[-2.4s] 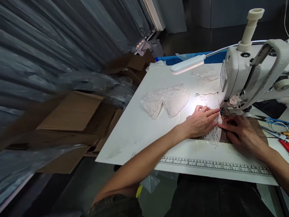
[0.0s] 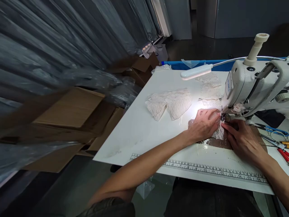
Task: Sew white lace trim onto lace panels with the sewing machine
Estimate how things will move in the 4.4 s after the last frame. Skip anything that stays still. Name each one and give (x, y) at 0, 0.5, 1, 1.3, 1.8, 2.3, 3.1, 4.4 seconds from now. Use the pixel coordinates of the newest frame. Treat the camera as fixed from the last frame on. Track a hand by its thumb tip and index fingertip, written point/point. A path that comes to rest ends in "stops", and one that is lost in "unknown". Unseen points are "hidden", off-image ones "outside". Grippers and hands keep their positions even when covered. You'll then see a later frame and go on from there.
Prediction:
white lace panel with trim: (218, 128) (214, 123) (216, 121) (216, 121) (217, 121) (216, 121) (216, 120) (213, 115)
left hand: (218, 121)/(220, 115) (216, 108)/(216, 106) (219, 132)/(215, 133) (221, 129)/(216, 130) (219, 129)/(221, 129) (220, 132)/(217, 135) (218, 132)/(216, 136) (217, 138)/(217, 132)
right hand: (229, 131)/(221, 124) (232, 131)/(224, 123) (231, 132)/(224, 127) (222, 136)/(221, 132) (227, 137)/(218, 133) (228, 143)/(217, 141) (229, 133)/(221, 124) (227, 130)/(220, 124)

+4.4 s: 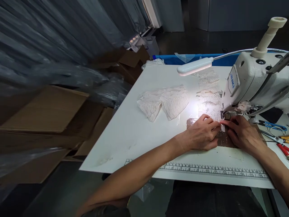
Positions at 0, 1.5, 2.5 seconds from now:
white lace panel with trim: (212, 113) (211, 107) (212, 106)
left hand: (218, 137)/(218, 131) (219, 135)/(220, 115) (220, 87)/(217, 91)
right hand: (228, 128)/(220, 121) (238, 114)/(232, 121) (232, 125)/(227, 119)

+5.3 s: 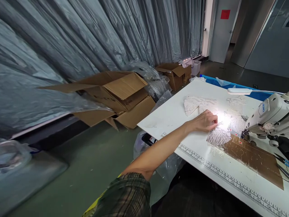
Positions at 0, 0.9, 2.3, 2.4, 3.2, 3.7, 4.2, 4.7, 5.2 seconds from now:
white lace panel with trim: (219, 136) (230, 180) (240, 151) (240, 152) (231, 149) stops
left hand: (215, 125)/(213, 126) (252, 185)/(253, 164) (231, 136)/(235, 129) (232, 133)/(234, 125) (231, 142)/(232, 134) (229, 143)/(229, 135) (228, 144)/(228, 134) (228, 145)/(229, 134) (225, 142)/(229, 134)

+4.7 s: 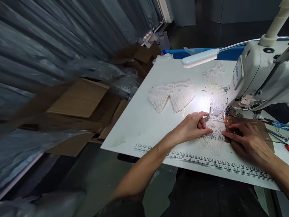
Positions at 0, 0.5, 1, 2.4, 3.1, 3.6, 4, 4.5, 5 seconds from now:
white lace panel with trim: (214, 134) (214, 135) (216, 139) (218, 129) (219, 130) (220, 127) (221, 123) (217, 117) (220, 116)
left hand: (212, 131)/(212, 116) (208, 129)/(211, 117) (221, 127)/(220, 125) (221, 121)/(224, 115) (223, 122)/(222, 121) (223, 122)/(223, 116) (225, 118)/(224, 110) (219, 102)/(219, 101) (223, 126)/(221, 125)
right hand: (232, 138)/(222, 132) (232, 137)/(221, 133) (231, 137)/(221, 133) (232, 129)/(223, 124) (232, 129)/(224, 124) (231, 126)/(224, 120) (231, 124)/(225, 117) (233, 126)/(226, 118) (236, 127)/(230, 118)

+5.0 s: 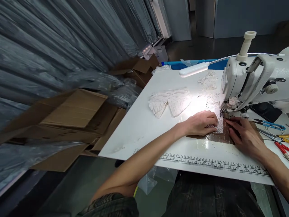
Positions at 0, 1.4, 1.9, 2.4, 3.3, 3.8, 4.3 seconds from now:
white lace panel with trim: (215, 119) (215, 117) (215, 117) (213, 115) (210, 109) (210, 107) (210, 106)
left hand: (217, 128)/(216, 127) (218, 127)/(218, 128) (218, 128)/(216, 130) (218, 136)/(213, 133) (217, 132)/(215, 124) (217, 129)/(217, 119) (218, 129)/(218, 117)
right hand: (230, 128)/(224, 120) (228, 131)/(218, 129) (228, 127)/(220, 120) (228, 129)/(219, 125) (226, 126)/(219, 120) (226, 125)/(219, 119) unknown

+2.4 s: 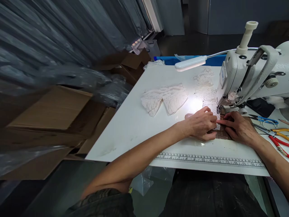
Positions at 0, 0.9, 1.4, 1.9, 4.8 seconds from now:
white lace panel with trim: (206, 88) (206, 88) (206, 88) (206, 88) (174, 104)
white lace panel with trim: (211, 112) (208, 107) (208, 105) (208, 104) (209, 100)
left hand: (216, 132)/(210, 130) (214, 129)/(212, 121) (215, 126)/(214, 116) (216, 126)/(214, 114) (177, 93)/(176, 82)

